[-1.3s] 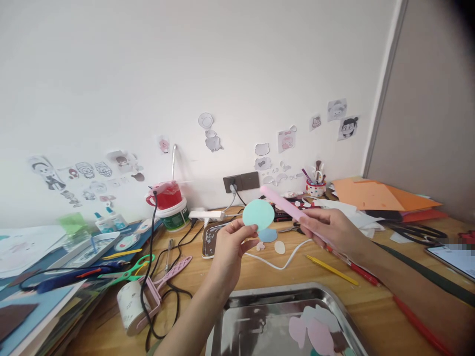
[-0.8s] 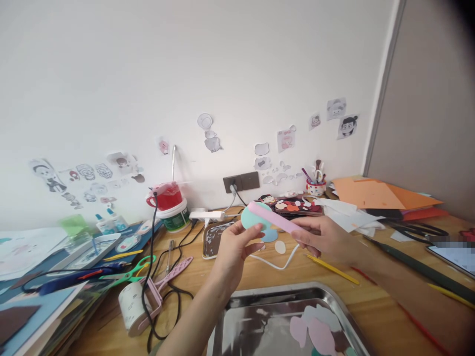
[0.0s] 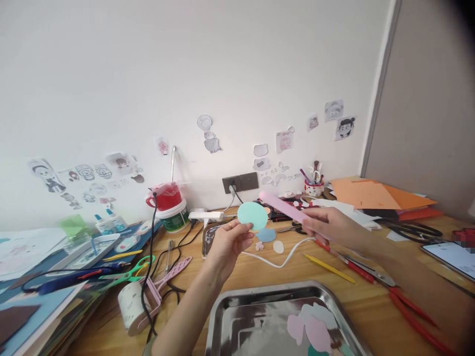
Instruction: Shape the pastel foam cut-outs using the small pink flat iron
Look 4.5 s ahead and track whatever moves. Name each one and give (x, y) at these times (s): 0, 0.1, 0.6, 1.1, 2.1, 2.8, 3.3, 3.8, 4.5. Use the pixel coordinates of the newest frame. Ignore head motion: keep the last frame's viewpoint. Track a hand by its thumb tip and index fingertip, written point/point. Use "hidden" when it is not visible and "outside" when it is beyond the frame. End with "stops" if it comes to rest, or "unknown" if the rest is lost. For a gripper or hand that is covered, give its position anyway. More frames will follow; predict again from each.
small pink flat iron: (291, 212) (287, 219) (278, 227) (279, 223) (298, 200) (280, 227) (284, 213) (311, 191) (319, 191)
mint green foam circle: (252, 216) (252, 216) (267, 223) (268, 222) (258, 211) (269, 214) (263, 215) (264, 222) (289, 236)
left hand: (252, 226)/(249, 225) (253, 225)/(251, 226) (265, 232)/(259, 234) (265, 232)/(258, 234) (256, 225)/(254, 223) (261, 229)/(260, 229) (262, 230)/(261, 233) (256, 229)/(253, 225) (283, 246)/(281, 240)
right hand: (301, 221)/(303, 231) (296, 227)/(293, 232) (290, 236)/(284, 237) (293, 233)/(284, 233) (312, 210)/(307, 218) (295, 237)/(285, 229) (298, 226)/(287, 222) (318, 197)/(315, 215) (300, 223)/(297, 211)

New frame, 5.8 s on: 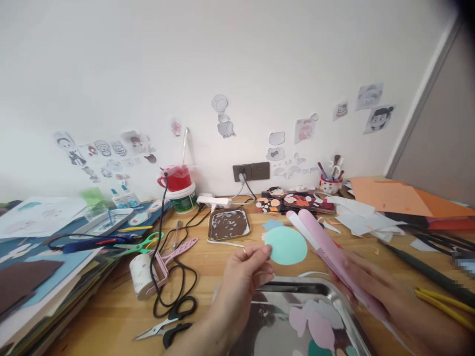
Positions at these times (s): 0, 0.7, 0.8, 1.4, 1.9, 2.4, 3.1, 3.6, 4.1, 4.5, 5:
small pink flat iron: hidden (317, 282) (317, 282) (332, 253) (316, 275) (350, 242) (346, 246) (351, 242) stops
mint green foam circle: (285, 245) (305, 261) (305, 261) (293, 254) (299, 263) (272, 240) (283, 256) stops
light blue foam cut-out: (272, 224) (272, 224) (272, 224) (272, 224) (272, 224) (272, 224) (272, 224) (272, 224) (272, 224) (279, 226) (277, 205)
left hand: (271, 246)/(272, 250) (300, 277)/(301, 285) (300, 278)/(300, 285) (290, 267)/(289, 275) (295, 277)/(296, 289) (266, 249)/(267, 258) (270, 255)/(266, 258) (276, 231)/(272, 227) (267, 218)/(266, 215) (276, 231)/(270, 225) (266, 213)/(270, 209)

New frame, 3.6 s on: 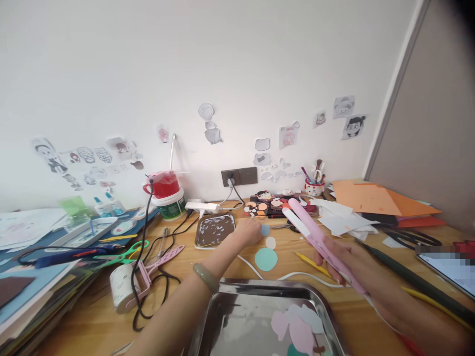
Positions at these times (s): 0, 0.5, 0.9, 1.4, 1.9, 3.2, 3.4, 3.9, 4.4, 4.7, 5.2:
small pink flat iron: (321, 242) (322, 241) (321, 244) (324, 243) (306, 249) (317, 243) (312, 249) (298, 259) (308, 247) (311, 243) (297, 263)
light blue foam cut-out: (265, 230) (265, 230) (261, 229) (256, 210) (271, 239) (270, 239) (269, 238) (281, 249) (276, 245) (269, 238) (275, 245)
left hand: (262, 234)/(257, 231) (252, 222)/(252, 218) (261, 235)/(256, 229) (250, 217)/(255, 213) (266, 239)/(264, 247) (274, 253)/(270, 253) (274, 253)/(269, 253) (285, 264)/(280, 265) (280, 260)/(275, 261) (274, 250)/(270, 251) (281, 262)/(278, 261)
right hand: (323, 234)/(321, 265) (326, 233)/(323, 265) (323, 233)/(320, 265) (321, 237)/(318, 258) (310, 255)/(300, 258) (318, 247)/(320, 263) (313, 253)/(311, 265) (306, 265)/(297, 261) (313, 255)/(309, 262) (315, 251)/(313, 263) (303, 271)/(292, 263)

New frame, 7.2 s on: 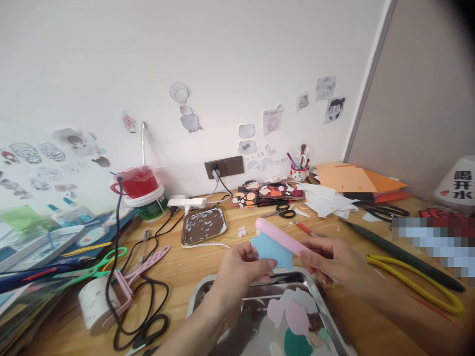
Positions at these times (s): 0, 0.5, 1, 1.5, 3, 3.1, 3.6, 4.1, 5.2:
small pink flat iron: (292, 245) (302, 234) (288, 251) (295, 243) (288, 251) (288, 251) (293, 242) (289, 252) (293, 245)
light blue foam cut-out: (272, 250) (269, 246) (269, 247) (268, 245) (253, 235) (253, 236) (266, 241) stops
left hand: (279, 261)/(271, 260) (266, 249)/(264, 250) (283, 265)/(280, 262) (272, 257)/(266, 259) (269, 249)/(267, 252) (271, 253)/(269, 258) (274, 255)/(270, 264) (275, 259)/(272, 267) (276, 260)/(271, 268)
right hand: (299, 252)/(296, 262) (305, 239)/(308, 256) (296, 259)/(292, 265) (298, 247)/(307, 265) (293, 257)/(298, 272) (293, 258)/(297, 271) (299, 249)/(307, 268) (296, 257)/(295, 269) (299, 252)/(307, 268)

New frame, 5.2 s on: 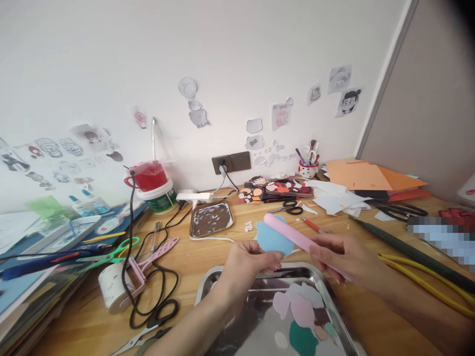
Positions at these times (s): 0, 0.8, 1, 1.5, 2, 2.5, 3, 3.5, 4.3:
small pink flat iron: (301, 240) (310, 234) (305, 241) (301, 243) (305, 241) (305, 245) (307, 244) (314, 234) (300, 243)
light blue foam cut-out: (275, 237) (274, 234) (274, 238) (273, 243) (272, 238) (273, 240) (274, 241) (265, 234) (270, 239)
left hand: (283, 254)/(279, 261) (281, 249)/(277, 260) (283, 251)/(279, 260) (269, 239)/(267, 242) (266, 238)/(260, 244) (267, 239)/(263, 244) (269, 241)/(264, 247) (261, 237)/(262, 233) (278, 251)/(276, 249)
right hand: (307, 247)/(315, 263) (310, 236)/(314, 254) (307, 244)/(318, 265) (306, 245)/(316, 266) (305, 241)/(315, 261) (304, 246)/(312, 266) (306, 243)/(312, 264) (309, 234)/(316, 257) (302, 247)/(312, 268)

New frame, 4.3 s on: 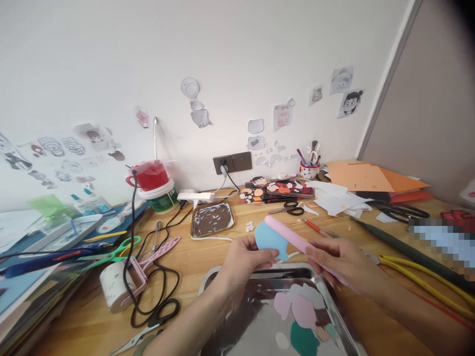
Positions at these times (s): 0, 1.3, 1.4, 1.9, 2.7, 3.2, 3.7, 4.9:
small pink flat iron: (302, 244) (299, 246) (298, 252) (306, 240) (302, 243) (309, 236) (307, 241) (303, 244)
light blue foam cut-out: (272, 239) (279, 230) (281, 233) (279, 236) (282, 233) (276, 230) (279, 238) (274, 238)
left hand: (280, 251)/(278, 249) (280, 247)/(278, 255) (282, 249)/(280, 257) (282, 252)/(280, 258) (273, 249)/(272, 250) (268, 242)/(266, 244) (267, 238)/(268, 239) (277, 247)/(275, 249)
right hand: (304, 248)/(314, 268) (303, 253)/(302, 264) (302, 256)/(299, 266) (308, 244)/(314, 262) (306, 252)/(307, 260) (312, 237)/(314, 251) (309, 244)/(320, 265) (308, 251)/(300, 255)

